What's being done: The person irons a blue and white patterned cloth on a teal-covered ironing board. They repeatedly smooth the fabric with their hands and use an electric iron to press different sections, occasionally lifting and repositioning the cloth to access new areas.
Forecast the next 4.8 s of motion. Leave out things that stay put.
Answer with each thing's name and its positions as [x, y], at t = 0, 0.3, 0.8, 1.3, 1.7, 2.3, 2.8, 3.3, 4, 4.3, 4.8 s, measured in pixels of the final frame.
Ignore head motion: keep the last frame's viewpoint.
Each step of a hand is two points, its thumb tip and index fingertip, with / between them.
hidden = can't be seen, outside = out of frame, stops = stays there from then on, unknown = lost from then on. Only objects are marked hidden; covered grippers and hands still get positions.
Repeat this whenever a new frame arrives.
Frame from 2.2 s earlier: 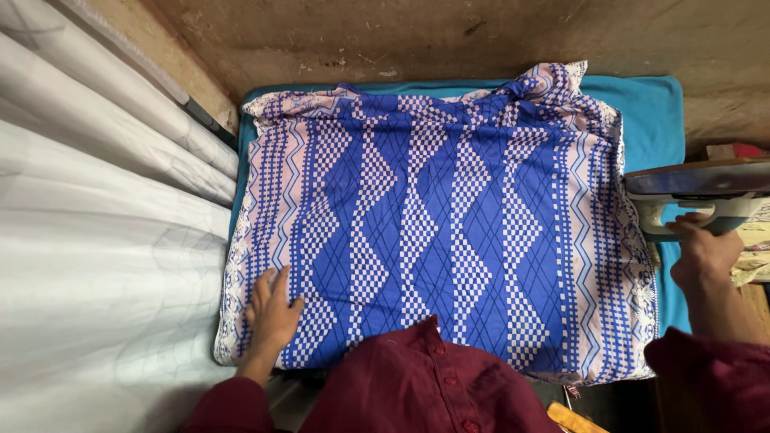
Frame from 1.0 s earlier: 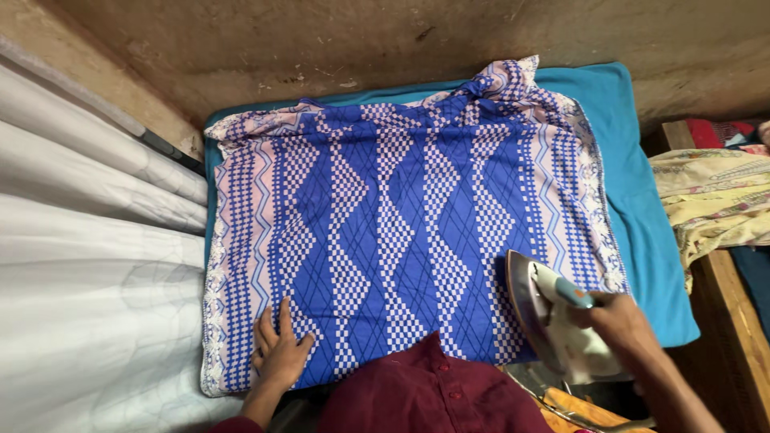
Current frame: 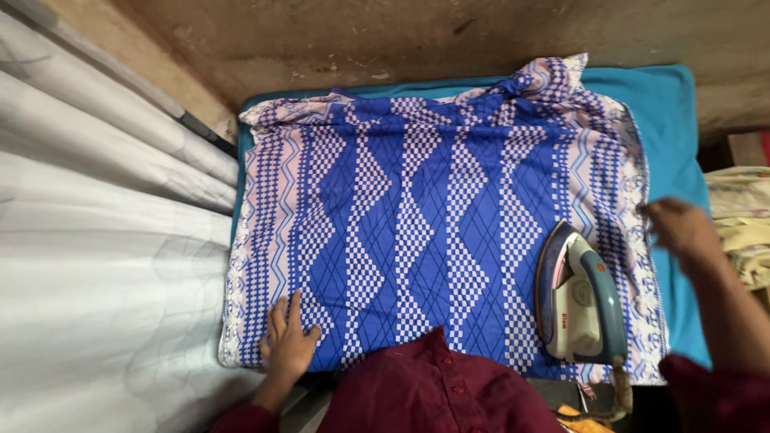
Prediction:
white and teal electric iron: [580, 297] [580, 297] [580, 297] [571, 286] [592, 266] [605, 249] [623, 266] [623, 260] [600, 325] [616, 290] [577, 328]
left hand: [320, 328]/[294, 293] [321, 359]/[294, 330] [329, 362]/[299, 334] [332, 322]/[315, 289] [332, 309]/[313, 275] [332, 300]/[319, 272] [324, 299]/[303, 267] [293, 306]/[270, 283] [256, 352]/[233, 343] [245, 359]/[229, 349] [230, 349]/[213, 326]
right hand: [649, 205]/[639, 212] [650, 181]/[624, 153] [647, 157]/[651, 150] [586, 278]/[606, 277] [611, 248]/[613, 261] [620, 236]/[628, 243] [640, 252]/[647, 261] [635, 245]/[639, 247] [608, 321]/[624, 302] [623, 284]/[630, 281] [586, 325]/[599, 296]

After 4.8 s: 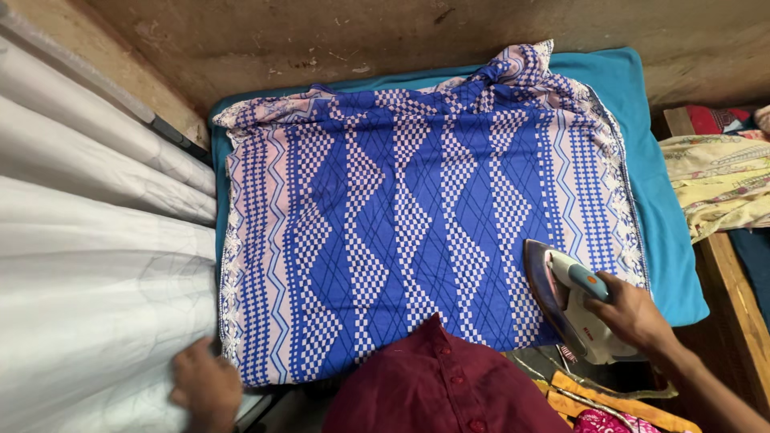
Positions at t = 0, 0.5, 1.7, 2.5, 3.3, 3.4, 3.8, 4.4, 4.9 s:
white and teal electric iron: [575, 303] [643, 272] [579, 204] [545, 231] [537, 184] [539, 183] [542, 225] [574, 255] [576, 231]
left hand: [233, 355]/[213, 333] [305, 326]/[283, 291] [358, 260]/[345, 224] [456, 148]/[456, 123] [470, 265]/[476, 232] [452, 293]/[460, 258] [352, 348]/[315, 293] [273, 377]/[272, 381] [288, 376]/[288, 376]
right hand: [586, 298]/[595, 270] [656, 264]/[671, 258] [596, 192]/[599, 200] [559, 211]/[563, 207] [550, 163]/[549, 164] [551, 164]/[551, 163] [550, 216]/[556, 220] [582, 255]/[591, 244] [586, 232]/[594, 231]

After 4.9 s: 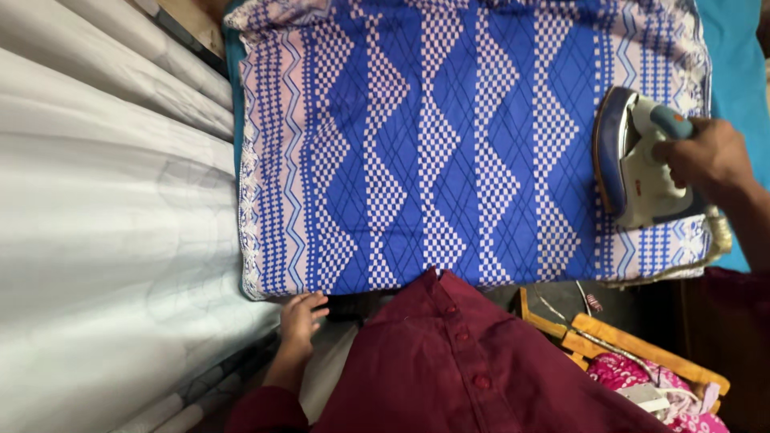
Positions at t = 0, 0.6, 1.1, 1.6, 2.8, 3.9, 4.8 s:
white and teal electric iron: [641, 160] [548, 229] [569, 234] [663, 230] [539, 137] [573, 155] [518, 213]
left hand: [319, 294]/[318, 295] [312, 274]/[276, 260] [329, 251]/[279, 230] [312, 268]/[268, 236] [295, 266]/[254, 236] [294, 272]/[252, 240] [354, 286]/[357, 293]
right hand: [661, 154]/[670, 153] [552, 223]/[554, 208] [578, 215]/[594, 216] [677, 203]/[685, 222] [537, 97]/[545, 121] [575, 124]/[586, 137] [517, 201]/[534, 206]

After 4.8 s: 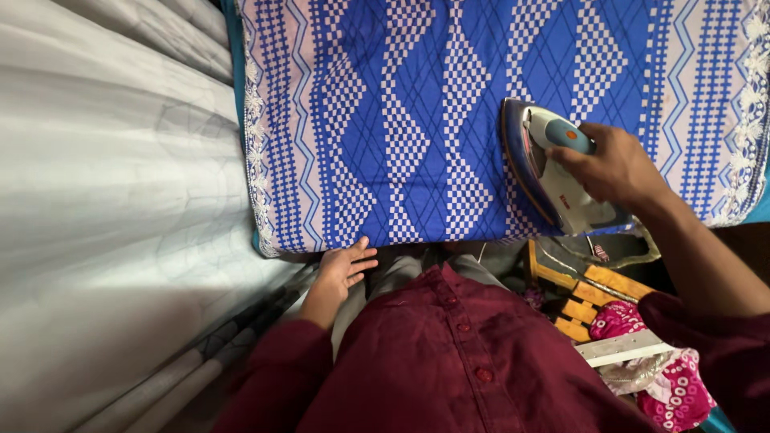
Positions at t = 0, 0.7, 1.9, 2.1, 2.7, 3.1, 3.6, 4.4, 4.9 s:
white and teal electric iron: [553, 168] [521, 189] [548, 189] [533, 180] [497, 197] [502, 138] [473, 166] [511, 124] [527, 169]
blue and white patterned cloth: [493, 108] [493, 108] [517, 92] [519, 96] [507, 100] [487, 91] [494, 84] stops
left hand: [366, 240]/[368, 247] [353, 244]/[358, 258] [297, 255]/[282, 238] [288, 259]/[275, 254] [289, 180]/[269, 176] [269, 150]/[256, 156] [354, 155]/[351, 122] [308, 128]/[281, 97] [393, 100]/[391, 62]
right hand: [555, 153]/[573, 161] [519, 177]/[528, 178] [551, 174]/[556, 178] [534, 164]/[540, 175] [502, 199]/[509, 173] [506, 119]/[521, 116] [478, 169]/[483, 147] [509, 99]/[523, 96] [530, 153]/[553, 145]

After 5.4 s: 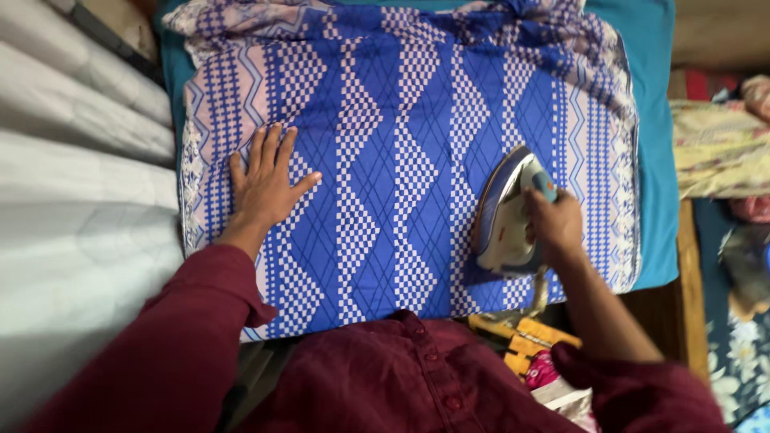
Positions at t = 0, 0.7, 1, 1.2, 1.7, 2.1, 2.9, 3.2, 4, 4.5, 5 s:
white and teal electric iron: [511, 214] [480, 187] [486, 183] [484, 178] [463, 203] [433, 264] [422, 196] [421, 226] [424, 225] [432, 204] [439, 211]
blue and white patterned cloth: [411, 166] [411, 166] [411, 166] [411, 166] [411, 166] [411, 166] [395, 170] [375, 195] stops
left hand: [318, 173]/[295, 129] [362, 97]/[361, 64] [373, 134]/[380, 96] [352, 233]/[339, 199] [219, 262]/[193, 231] [200, 258]/[152, 235] [185, 261]/[182, 256] [240, 186]/[244, 159] [295, 157]/[302, 125] [224, 200]/[216, 161] [216, 195]/[189, 159]
right hand: [529, 189]/[531, 201] [484, 168]/[488, 174] [489, 155]/[493, 167] [488, 153]/[492, 166] [465, 185]/[466, 180] [431, 258]/[441, 247] [429, 173]/[431, 182] [425, 209]/[429, 215] [429, 207]/[436, 211] [436, 194]/[445, 189] [448, 201]/[455, 195]

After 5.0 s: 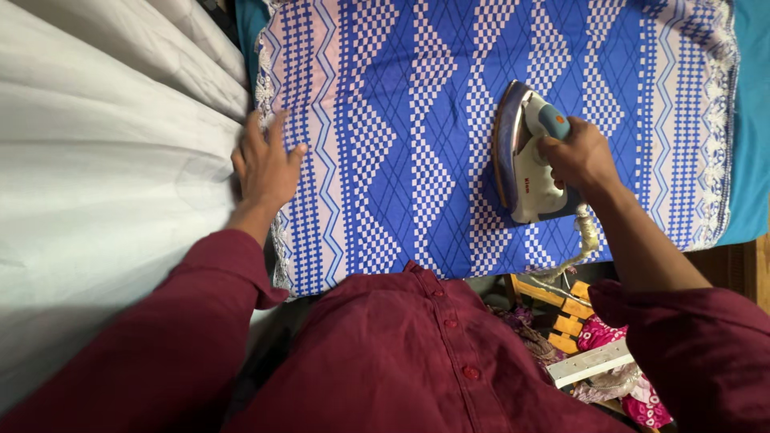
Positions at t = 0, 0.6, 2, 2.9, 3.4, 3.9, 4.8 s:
white and teal electric iron: [531, 154] [497, 143] [433, 124] [394, 179] [362, 129] [379, 209] [354, 164]
blue and white patterned cloth: [487, 130] [493, 134] [476, 135] [469, 140] [436, 139] [453, 150] [478, 138]
left hand: [302, 149]/[276, 114] [263, 126]/[248, 129] [265, 123]/[261, 114] [245, 61]/[238, 59] [286, 185]/[261, 174] [271, 199]/[270, 195] [263, 83]/[248, 59]
right hand: [544, 141]/[549, 136] [507, 128]/[512, 121] [419, 99]/[443, 103] [380, 155]/[402, 155] [340, 98]/[361, 111] [361, 200]/[386, 189] [333, 144]/[353, 140]

